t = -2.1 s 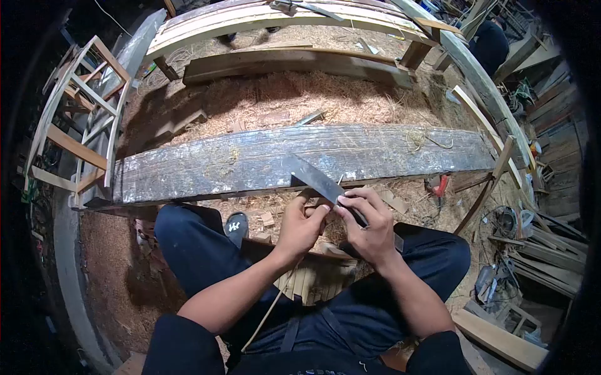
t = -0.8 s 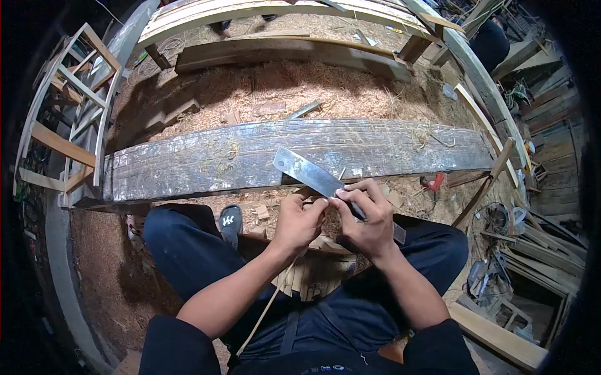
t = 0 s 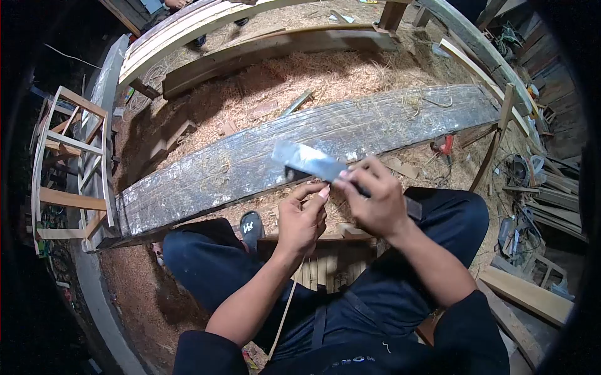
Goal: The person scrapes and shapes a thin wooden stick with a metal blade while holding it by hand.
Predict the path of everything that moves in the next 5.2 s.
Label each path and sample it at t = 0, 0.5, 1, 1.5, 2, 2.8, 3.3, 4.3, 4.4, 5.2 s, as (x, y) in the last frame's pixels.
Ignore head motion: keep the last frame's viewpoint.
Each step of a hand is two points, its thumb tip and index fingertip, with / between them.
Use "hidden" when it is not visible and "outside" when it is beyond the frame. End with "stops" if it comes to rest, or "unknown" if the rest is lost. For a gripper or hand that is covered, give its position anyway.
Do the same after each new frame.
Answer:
metal cleaver knife with dark handle: (332, 170) (331, 168) (331, 169) (329, 172) (322, 180) (326, 175) (328, 169) (325, 170) (319, 182) (341, 162)
right hand: (343, 183)/(349, 178) (340, 184)/(347, 178) (340, 181)/(347, 175) (340, 184)/(346, 179) (335, 192)/(340, 187) (335, 192)/(341, 186) (337, 186)/(343, 180) (336, 183)/(342, 177) (330, 195)/(337, 190) (352, 160)/(354, 164)

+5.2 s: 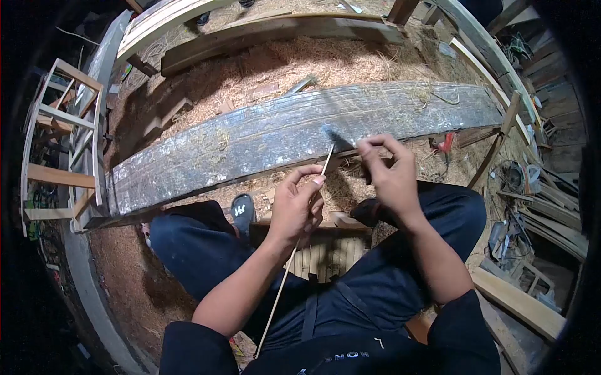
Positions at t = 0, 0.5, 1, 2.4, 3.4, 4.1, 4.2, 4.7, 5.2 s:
metal cleaver knife with dark handle: (347, 146) (379, 165) (363, 161) (326, 167) (310, 168) (311, 166) (317, 162) (330, 156) (325, 160)
thin wooden stick: (294, 251) (292, 253) (294, 253) (287, 250) (259, 242) (264, 236) (264, 231) (263, 238) (266, 237)
left hand: (320, 176)/(322, 169) (323, 178)/(323, 164) (325, 177)/(326, 163) (315, 175)/(323, 189) (307, 180)/(312, 191) (308, 181)/(310, 190) (310, 175)/(312, 190) (313, 176)/(314, 192) (314, 175)/(320, 187)
right hand: (359, 145)/(361, 150) (395, 137)/(370, 150) (381, 153)/(357, 141) (332, 179)/(335, 190) (324, 167)/(318, 184) (320, 166)/(321, 186) (323, 163)/(321, 182) (334, 159)/(334, 180) (332, 162)/(329, 182)

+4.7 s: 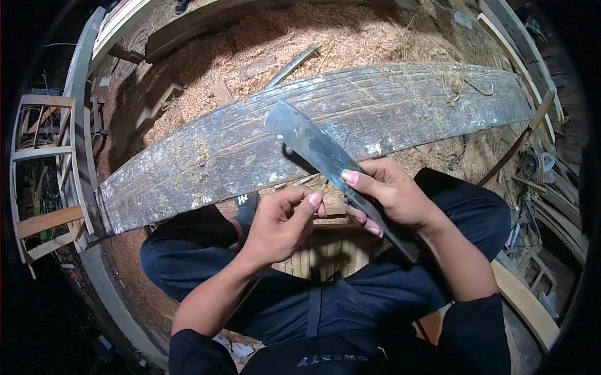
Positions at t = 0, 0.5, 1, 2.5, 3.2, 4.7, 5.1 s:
metal cleaver knife with dark handle: (338, 173) (332, 179) (320, 190) (328, 184) (333, 178) (326, 184) (316, 196)
right hand: (344, 180)/(343, 204) (340, 183)/(337, 207) (329, 194)/(329, 217) (334, 185)/(332, 208) (342, 177)/(341, 203) (332, 183)/(329, 206) (325, 200)/(327, 223)

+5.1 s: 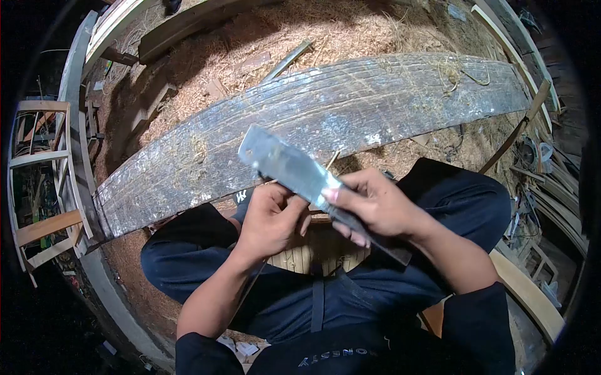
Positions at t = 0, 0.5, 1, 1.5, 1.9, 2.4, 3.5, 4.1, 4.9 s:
metal cleaver knife with dark handle: (317, 188) (327, 174) (324, 180) (315, 192) (320, 185) (327, 176) (329, 167) (325, 176) (323, 180)
right hand: (327, 192)/(329, 216) (334, 179)/(333, 205) (332, 181)/(334, 205) (327, 189)/(329, 212) (331, 182)/(333, 206) (334, 178)/(333, 202) (333, 176)/(330, 199) (333, 179)/(329, 202) (333, 182)/(332, 205)

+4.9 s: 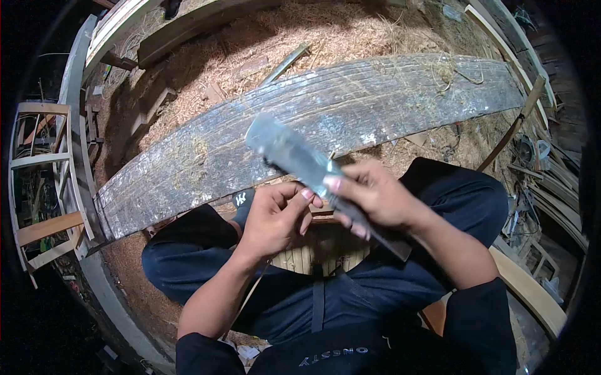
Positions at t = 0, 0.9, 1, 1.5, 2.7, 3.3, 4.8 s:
metal cleaver knife with dark handle: (320, 179) (320, 180) (323, 176) (318, 178) (314, 189) (314, 187) (369, 167)
thin wooden stick: (267, 263) (261, 277) (261, 276) (262, 274) (263, 272) (265, 270) (264, 276)
right hand: (330, 180)/(329, 203) (327, 185)/(326, 209) (328, 180)/(328, 205) (326, 180)/(322, 202) (321, 190)/(322, 215) (321, 190)/(321, 213) (372, 148)/(362, 176)

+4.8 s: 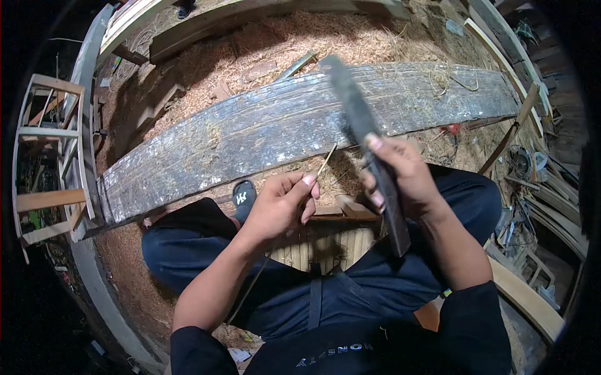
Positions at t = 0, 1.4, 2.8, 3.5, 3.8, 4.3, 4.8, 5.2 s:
metal cleaver knife with dark handle: (371, 155) (336, 167) (329, 169) (326, 169) (327, 166) (325, 173) stops
thin wooden stick: (268, 258) (294, 262) stops
left hand: (312, 174)/(314, 197) (319, 187)/(324, 178) (320, 179)/(329, 181) (321, 183)/(324, 184) (323, 181)/(324, 190) (320, 182)/(324, 184) (322, 179)/(325, 192) (323, 181)/(332, 181)
right hand: (374, 137)/(365, 163) (354, 193)/(346, 164) (344, 184)/(340, 171) (339, 184)/(337, 171) (341, 183)/(338, 170) (342, 187)/(339, 176) (339, 189)/(337, 177) (342, 186)/(339, 172)

